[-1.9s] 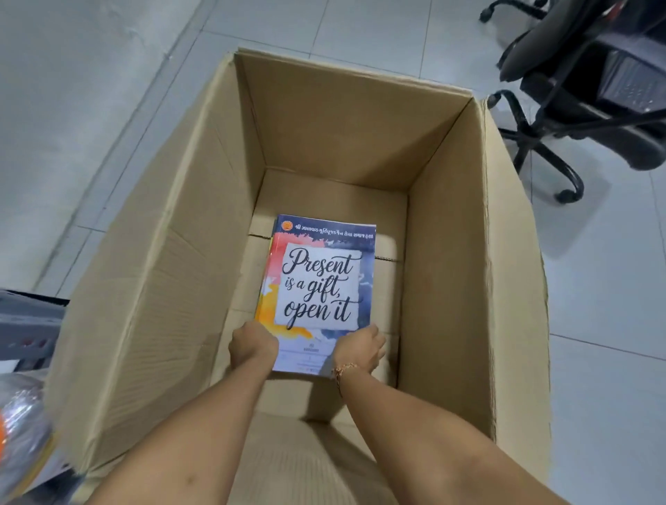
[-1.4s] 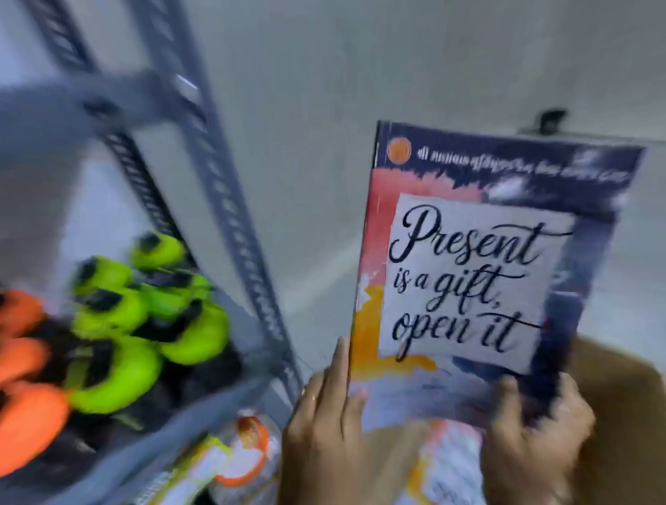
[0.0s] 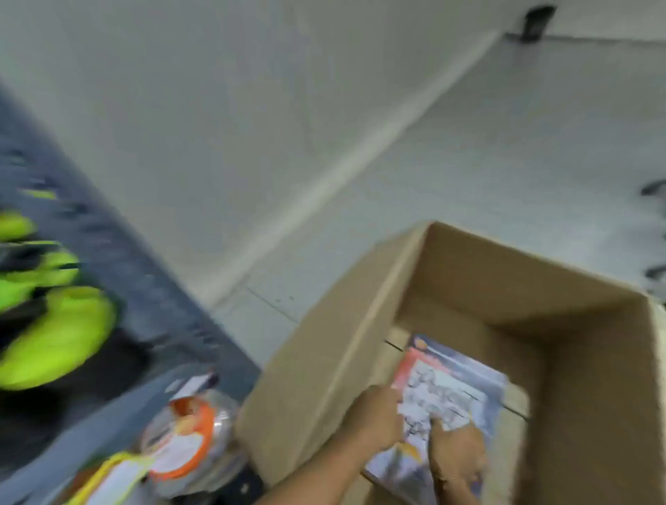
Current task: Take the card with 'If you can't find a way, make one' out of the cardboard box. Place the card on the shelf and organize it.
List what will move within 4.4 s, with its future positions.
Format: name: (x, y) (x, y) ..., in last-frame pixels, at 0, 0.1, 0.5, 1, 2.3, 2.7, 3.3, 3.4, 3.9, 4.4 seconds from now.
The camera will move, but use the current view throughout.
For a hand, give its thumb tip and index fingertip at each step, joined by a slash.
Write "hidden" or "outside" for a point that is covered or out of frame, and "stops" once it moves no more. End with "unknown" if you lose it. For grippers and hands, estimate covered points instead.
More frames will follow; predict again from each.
'Present is a gift, open it' notebook: (435, 416) (435, 416) (441, 425) (459, 282) hidden hidden hidden hidden hidden hidden
'If you can't find a way, make one' notebook: hidden hidden hidden outside outside (443, 421) (460, 395) (454, 351) hidden hidden
left hand: (392, 411)/(393, 408) (393, 432)/(390, 421) (385, 440)/(381, 433) (320, 395)/(313, 347) (280, 329)/(312, 298) (377, 455)/(379, 443) (380, 413)/(378, 396) (349, 398)/(344, 367) unknown
right hand: (437, 404)/(448, 426) (443, 444)/(465, 466) (477, 486)/(488, 492) (493, 404)/(510, 383) (382, 317)/(387, 294) (460, 482)/(477, 504) (489, 455)/(501, 446) (487, 426)/(504, 411) unknown

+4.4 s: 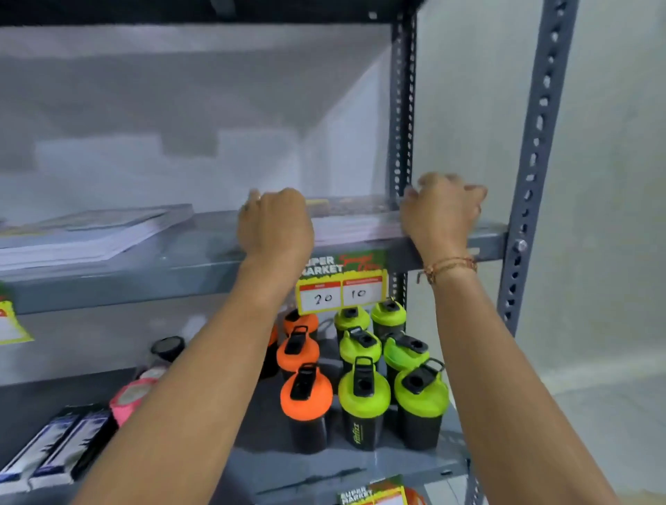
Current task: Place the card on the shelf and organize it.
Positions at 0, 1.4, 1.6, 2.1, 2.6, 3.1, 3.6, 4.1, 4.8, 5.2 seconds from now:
'If you can't find a way, make one' notebook: hidden outside outside outside (365, 132) (343, 198) (342, 201) stops
left hand: (276, 214)/(281, 208) outside outside (609, 477)/(574, 407) (281, 192)/(281, 176) (307, 215)/(304, 219) (296, 220)/(287, 209) (291, 224)/(277, 208) stops
right hand: (419, 188)/(421, 184) outside outside outside (449, 175)/(446, 155) (384, 196)/(410, 230) (388, 217)/(413, 231) (401, 217)/(414, 200) (408, 215)/(415, 201) (410, 215)/(413, 202)

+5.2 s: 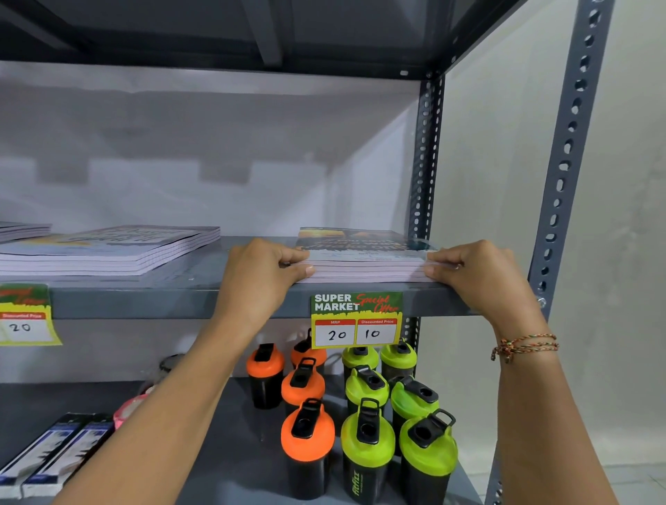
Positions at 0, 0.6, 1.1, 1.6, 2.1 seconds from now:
left hand: (309, 258)/(300, 243) (314, 260)/(302, 239) (310, 263)/(300, 241) (309, 255)/(305, 246) (352, 272)/(353, 245)
right hand: (428, 260)/(431, 246) (423, 260)/(432, 245) (427, 264)/(438, 246) (434, 260)/(437, 247) (384, 267)/(384, 248)

